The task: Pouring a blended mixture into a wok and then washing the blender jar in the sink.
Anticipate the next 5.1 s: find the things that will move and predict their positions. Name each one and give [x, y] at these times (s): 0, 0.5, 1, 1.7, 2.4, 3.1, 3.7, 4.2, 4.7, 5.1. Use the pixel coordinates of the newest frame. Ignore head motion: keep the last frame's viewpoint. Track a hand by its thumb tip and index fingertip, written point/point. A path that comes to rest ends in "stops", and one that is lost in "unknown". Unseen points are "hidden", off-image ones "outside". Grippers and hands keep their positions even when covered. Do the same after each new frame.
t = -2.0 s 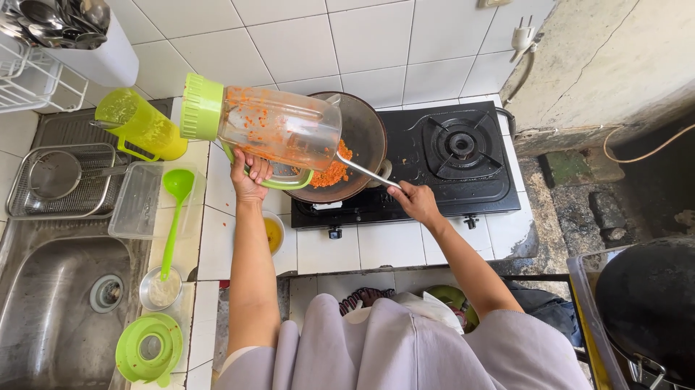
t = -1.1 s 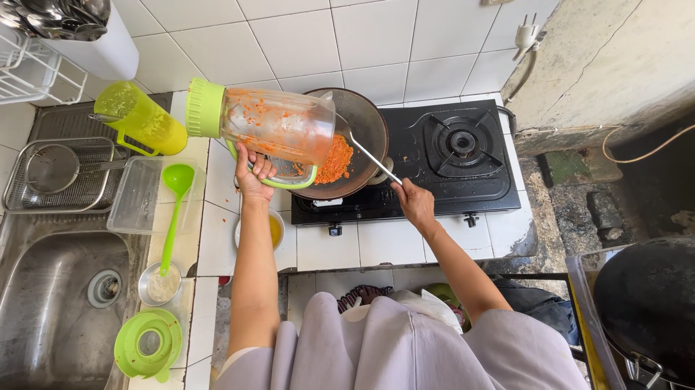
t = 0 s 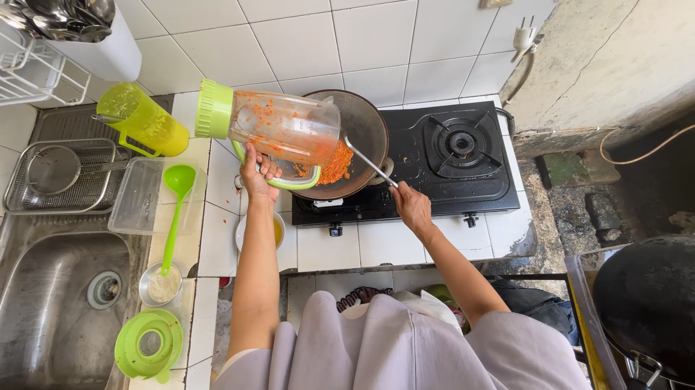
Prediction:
clear blender jar with green base and handle: [271, 127] [260, 125] [264, 125] [271, 124] [278, 119] [272, 117] [266, 123] [263, 124] [267, 125] [258, 95]
metal spatula: [366, 159] [373, 154] [370, 151] [366, 160] [370, 166] [362, 165] [341, 166] [345, 158] [346, 165] [356, 166]
left hand: [245, 143]/[259, 162] [234, 145]/[251, 161] [235, 146]/[250, 163] [239, 145]/[253, 162] [266, 145]/[266, 161] [267, 136]/[265, 152] [262, 141]/[261, 156] [259, 141]/[259, 156] [266, 138]/[265, 153] [260, 118]/[256, 134]
right hand: [390, 188]/[400, 196] [399, 179]/[409, 186] [396, 173]/[409, 183] [387, 182]/[400, 193] [399, 181]/[417, 189] [385, 178]/[392, 176] [355, 174]/[358, 170] [359, 175]/[363, 173] [358, 183]/[362, 177] [369, 187]/[375, 180]

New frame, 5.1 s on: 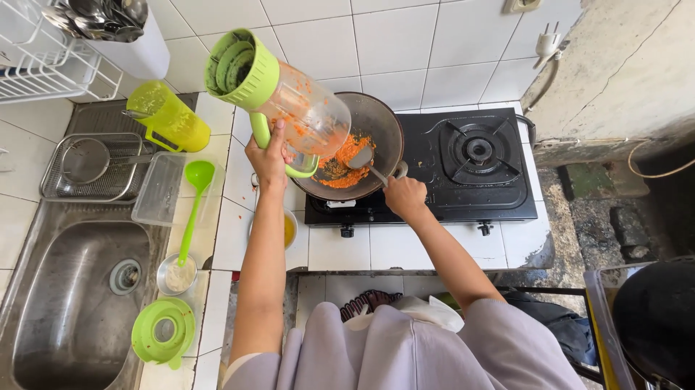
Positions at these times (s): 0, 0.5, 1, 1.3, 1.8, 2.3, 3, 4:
clear blender jar with green base and handle: [282, 97] [295, 124] [289, 129] [262, 146] [186, 269] [113, 352] [46, 352] [111, 300]
left hand: [282, 120]/[278, 136] [295, 137]/[297, 147] [274, 145]/[287, 162] [241, 190]/[260, 196] [140, 319]/[152, 316] outside outside [139, 337]/[135, 329]
right hand: [386, 191]/[392, 185] [391, 203]/[395, 191] [391, 211]/[394, 195] [397, 202]/[400, 181] [300, 249]/[291, 231] [239, 325]/[222, 310] [205, 348]/[187, 341] outside

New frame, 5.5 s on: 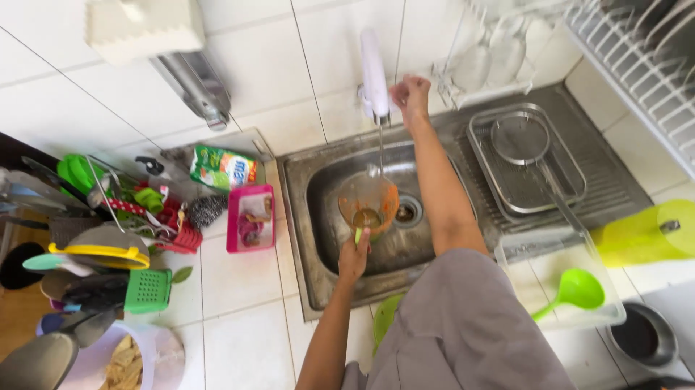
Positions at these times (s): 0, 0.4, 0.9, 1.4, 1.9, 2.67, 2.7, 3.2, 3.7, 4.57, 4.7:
clear blender jar with green base and handle: [367, 206] [370, 211] [367, 225] [357, 252] [352, 247] [371, 220] [366, 217] [367, 218] [386, 235] [369, 220] [383, 210]
green blender lid: [386, 320] [386, 320] [412, 324] [368, 233] [360, 225] [370, 180] [366, 177] [360, 183] [369, 191] [368, 172] [387, 164]
white faucet: [375, 87] [376, 91] [378, 98] [381, 105] stops
left hand: [366, 229]/[368, 250] [359, 226]/[364, 249] [358, 239]/[361, 258] [330, 239]/[350, 249] [334, 240]/[350, 249] [356, 191]/[346, 208] [356, 189]/[345, 206] [388, 202]/[387, 207] [283, 211]/[300, 203] [287, 222]/[299, 221] [283, 222]/[294, 221]
right hand: [407, 74]/[412, 78] [407, 217]/[408, 205] [430, 299]/[431, 292] [355, 251]/[357, 235] [339, 245]/[337, 233] [447, 286]/[452, 272] [451, 287]/[455, 274] [371, 260]/[389, 228] [421, 201]/[426, 215] [402, 210]/[406, 209] [416, 208]/[421, 204]

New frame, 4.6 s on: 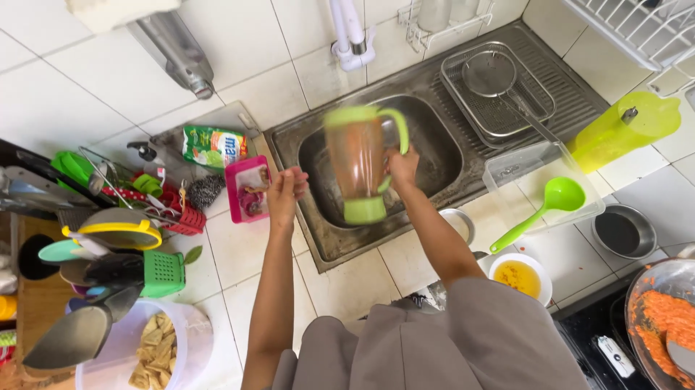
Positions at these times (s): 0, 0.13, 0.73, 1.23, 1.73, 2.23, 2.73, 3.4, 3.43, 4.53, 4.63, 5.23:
clear blender jar with green base and handle: [361, 166] [372, 155] [369, 155] [363, 165] [376, 149] [362, 170] [382, 151] [341, 180] [341, 180] [353, 187] stops
green blender lid: [352, 116] [368, 106] [364, 107] [354, 117] [375, 101] [348, 124] [381, 103] [333, 135] [334, 135] [382, 171] stops
left hand: [284, 170]/[295, 169] [279, 171]/[290, 170] [291, 173]/[303, 174] [303, 174]/[315, 174] [316, 169]/[325, 170] [315, 170]/[323, 170] [309, 169]/[318, 169] [329, 179]/[325, 182] [327, 181]/[323, 184] [359, 201]/[350, 197] stops
right hand: [390, 150]/[394, 148] [402, 146]/[407, 142] [401, 146]/[403, 144] [394, 152]/[396, 148] [394, 144]/[401, 139] [395, 159]/[399, 150] [408, 150]/[412, 148] [322, 220]/[325, 198] [323, 224]/[323, 200] [377, 210]/[350, 137] stops

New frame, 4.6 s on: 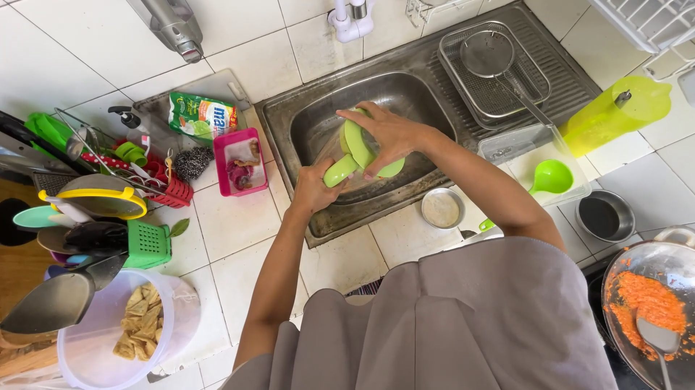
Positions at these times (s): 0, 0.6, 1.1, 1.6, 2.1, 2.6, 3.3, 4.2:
clear blender jar with green base and handle: [342, 164] [339, 166] [324, 162] [308, 186] [302, 199] [312, 183] [301, 174] [231, 207]
green blender lid: [371, 145] [373, 148] [415, 124] [384, 197] [369, 241] stops
left hand: [347, 177]/[339, 173] [348, 179]/[338, 174] [314, 185]/[303, 191] [296, 203]/[287, 212] [297, 209]/[287, 218] [321, 192]/[310, 203] [306, 183]/[294, 189] [220, 244]/[211, 251]
right hand: [365, 183]/[340, 112] [361, 183]/[342, 115] [454, 116]/[418, 78] [412, 176]/[391, 174] [384, 190]/[375, 169] [350, 194]/[362, 165] [361, 173]/[325, 147] [371, 72]/[369, 29]

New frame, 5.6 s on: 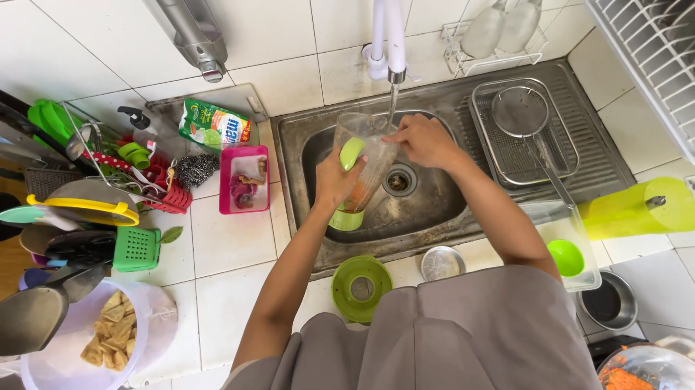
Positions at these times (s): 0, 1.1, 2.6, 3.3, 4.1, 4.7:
clear blender jar with green base and handle: [359, 168] [324, 165] [235, 253] [314, 252] [317, 215] [340, 200]
green blender lid: [362, 288] [362, 288] [364, 246] [319, 223] [319, 169] [344, 156]
left hand: [369, 159]/[353, 162] [312, 170]/[306, 169] [222, 290]/[211, 296] [316, 255]/[298, 259] [320, 190]/[313, 188] [341, 185]/[330, 183]
right hand: [404, 144]/[387, 143] [419, 83]/[430, 76] [384, 234]/[395, 222] [319, 231]/[326, 199] [420, 198]/[419, 171] [437, 192]/[446, 173]

